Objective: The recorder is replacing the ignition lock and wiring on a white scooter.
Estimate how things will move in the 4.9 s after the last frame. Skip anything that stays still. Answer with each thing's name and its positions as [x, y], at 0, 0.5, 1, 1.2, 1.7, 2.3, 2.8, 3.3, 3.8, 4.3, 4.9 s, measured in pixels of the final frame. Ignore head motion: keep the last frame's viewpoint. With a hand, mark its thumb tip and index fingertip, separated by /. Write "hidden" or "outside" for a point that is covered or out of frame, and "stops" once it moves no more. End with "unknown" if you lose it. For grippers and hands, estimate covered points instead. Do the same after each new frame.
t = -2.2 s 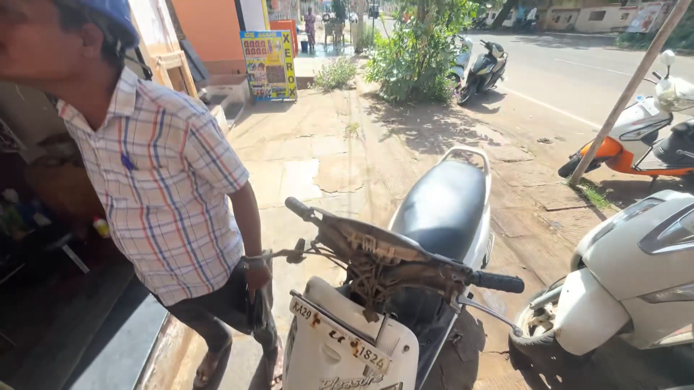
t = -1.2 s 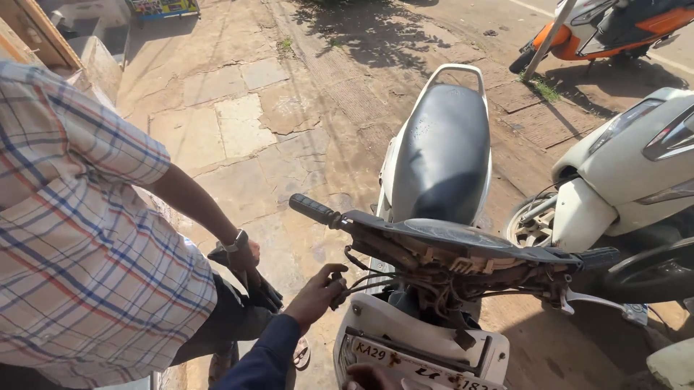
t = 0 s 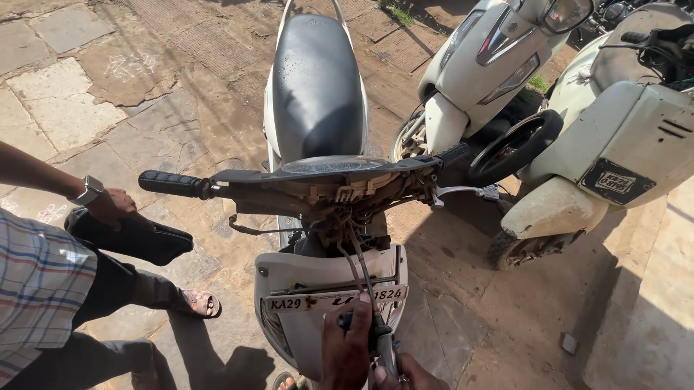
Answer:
old black lever bracket: [351, 322] [322, 316] [315, 330] [309, 327] [259, 348] [292, 350] [305, 344] [328, 336] hidden hidden [315, 342]
silver brake lever on cable: [385, 352] [366, 346] [339, 338] [338, 329] [427, 316] [386, 328] [385, 329] [379, 324] [372, 326] [381, 312] [373, 315]
grey sleeved switch wire: [350, 265] [335, 267] [330, 272] [323, 267] [284, 288] [297, 271] [312, 281] [321, 275] [319, 281] [323, 275] [321, 280]
left hand: [364, 299]/[372, 325] [337, 302]/[350, 306] [332, 314]/[333, 313] [326, 306]/[334, 307] [280, 327]/[284, 343] [285, 313]/[300, 334] [312, 331]/[310, 337] [333, 331]/[327, 314] [365, 337]/[361, 326] [364, 332]/[360, 324] [312, 320]/[320, 334]

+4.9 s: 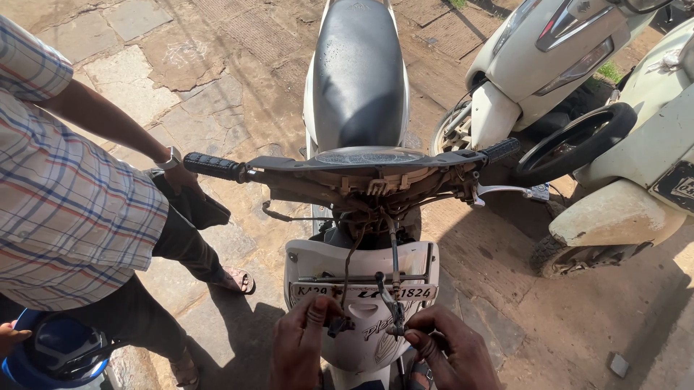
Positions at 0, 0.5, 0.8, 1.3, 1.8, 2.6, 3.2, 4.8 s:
old black lever bracket: [337, 324] [340, 342] [328, 367] [320, 374] hidden hidden hidden [263, 345]
silver brake lever on cable: [391, 307] [341, 295] stops
grey sleeved switch wire: [347, 265] [351, 275] [352, 279] [349, 330] [360, 255] hidden hidden [348, 320]
left hand: [334, 303]/[341, 317] [348, 346]/[337, 327] [328, 343]/[340, 345] [335, 360]/[329, 359] [349, 241]/[364, 242] [362, 222]/[363, 222] [362, 223]/[371, 225] [225, 300]/[269, 317]
right hand: [407, 335]/[410, 331] [402, 352]/[401, 351] [367, 354]/[364, 345] [368, 249]/[366, 248] [403, 237]/[397, 237] [390, 248]/[391, 239] [391, 254]/[388, 240] [419, 313]/[445, 288]

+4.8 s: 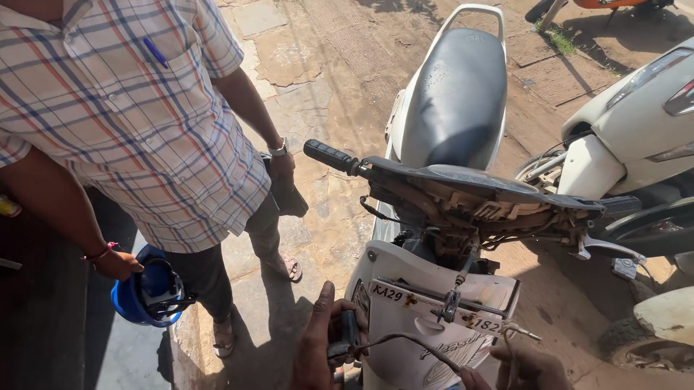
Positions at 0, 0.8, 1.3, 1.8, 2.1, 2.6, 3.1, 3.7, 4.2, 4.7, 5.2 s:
old black lever bracket: [346, 338] [451, 379] outside outside outside outside outside outside [485, 375] outside outside
grey sleeved switch wire: [423, 346] outside outside outside outside outside outside hidden hidden hidden outside
left hand: [324, 285]/[356, 314] [432, 293]/[470, 369] [499, 316]/[497, 389] [488, 326]/[500, 372] [504, 347]/outside outside/[527, 365] outside outside/[503, 376] outside/[499, 372] outside/[482, 366] outside/[456, 382]
right hand: [489, 365]/[523, 351] outside outside outside outside outside outside outside outside/[525, 383] outside outside

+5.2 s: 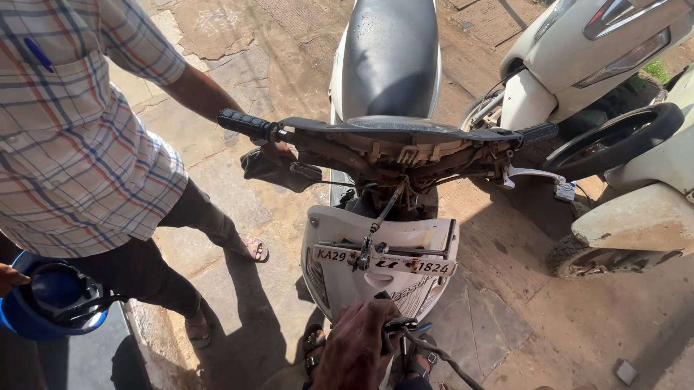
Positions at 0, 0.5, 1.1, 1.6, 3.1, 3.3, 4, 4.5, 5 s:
old black lever bracket: [395, 329] [404, 350] [375, 373] outside outside outside outside outside outside
grey sleeved switch wire: [450, 363] [418, 330] [390, 301] [327, 317] hidden outside [389, 338] [419, 358] outside
left hand: [394, 341]/[389, 310] [415, 359]/[412, 351] [389, 353]/[400, 349] [334, 361]/[350, 376] [326, 381]/outside [343, 389]/outside outside [319, 379]/outside outside
right hand: outside/[496, 376] [440, 377]/[432, 360] [423, 309]/[445, 274] [400, 385]/[405, 369] outside [384, 386]/outside outside/[382, 382] outside outside

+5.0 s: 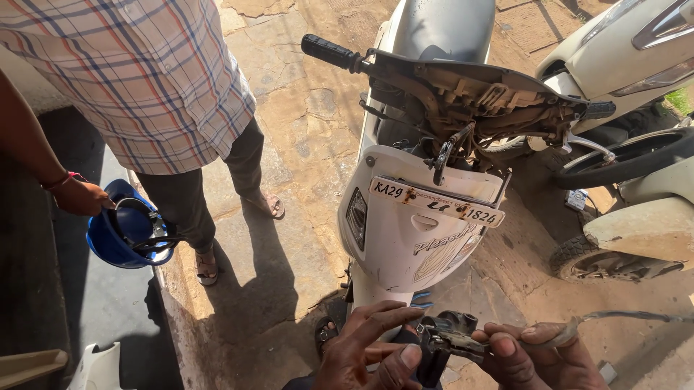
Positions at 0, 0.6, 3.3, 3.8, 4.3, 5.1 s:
grey sleeved switch wire: [607, 315] [605, 296] hidden [469, 287] [631, 285] [538, 297]
left hand: [406, 337]/[417, 312] [426, 347]/[433, 332] [296, 371]/[295, 368] [339, 376]/[330, 373] unknown

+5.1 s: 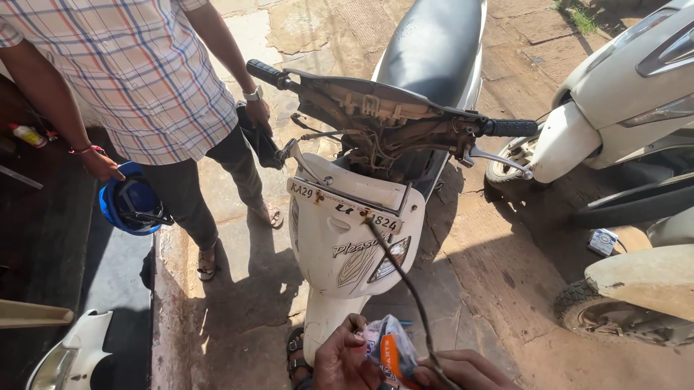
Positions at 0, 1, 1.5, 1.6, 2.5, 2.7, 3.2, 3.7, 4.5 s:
grey sleeved switch wire: [412, 290] [414, 307] [414, 372] [419, 362] [556, 281] [534, 334] [454, 308] [442, 322] [393, 335]
orange and clear plastic packet: [388, 349] [430, 353] [435, 351] [437, 350] [538, 283] [525, 332] hidden hidden hidden
new glossy black lever bracket: hidden [448, 357] [446, 353] [449, 351] [383, 351] [383, 356] [366, 351] [348, 339] [364, 337]
left hand: [358, 333]/[367, 319] [405, 348]/[428, 322] [422, 358]/[420, 342] [410, 346]/[413, 340] [373, 336]/[378, 327] [377, 333]/[377, 329] [331, 307]/[379, 332] [326, 290]/[360, 317] [369, 291]/[384, 304]
right hand: [416, 361]/[423, 347] [474, 319]/[471, 323] [479, 331]/[466, 340] [482, 331]/[470, 342] [598, 312]/[626, 319] [552, 362]/[556, 358] [485, 353]/[485, 338] [483, 367]/[480, 345] [446, 357]/[444, 355]

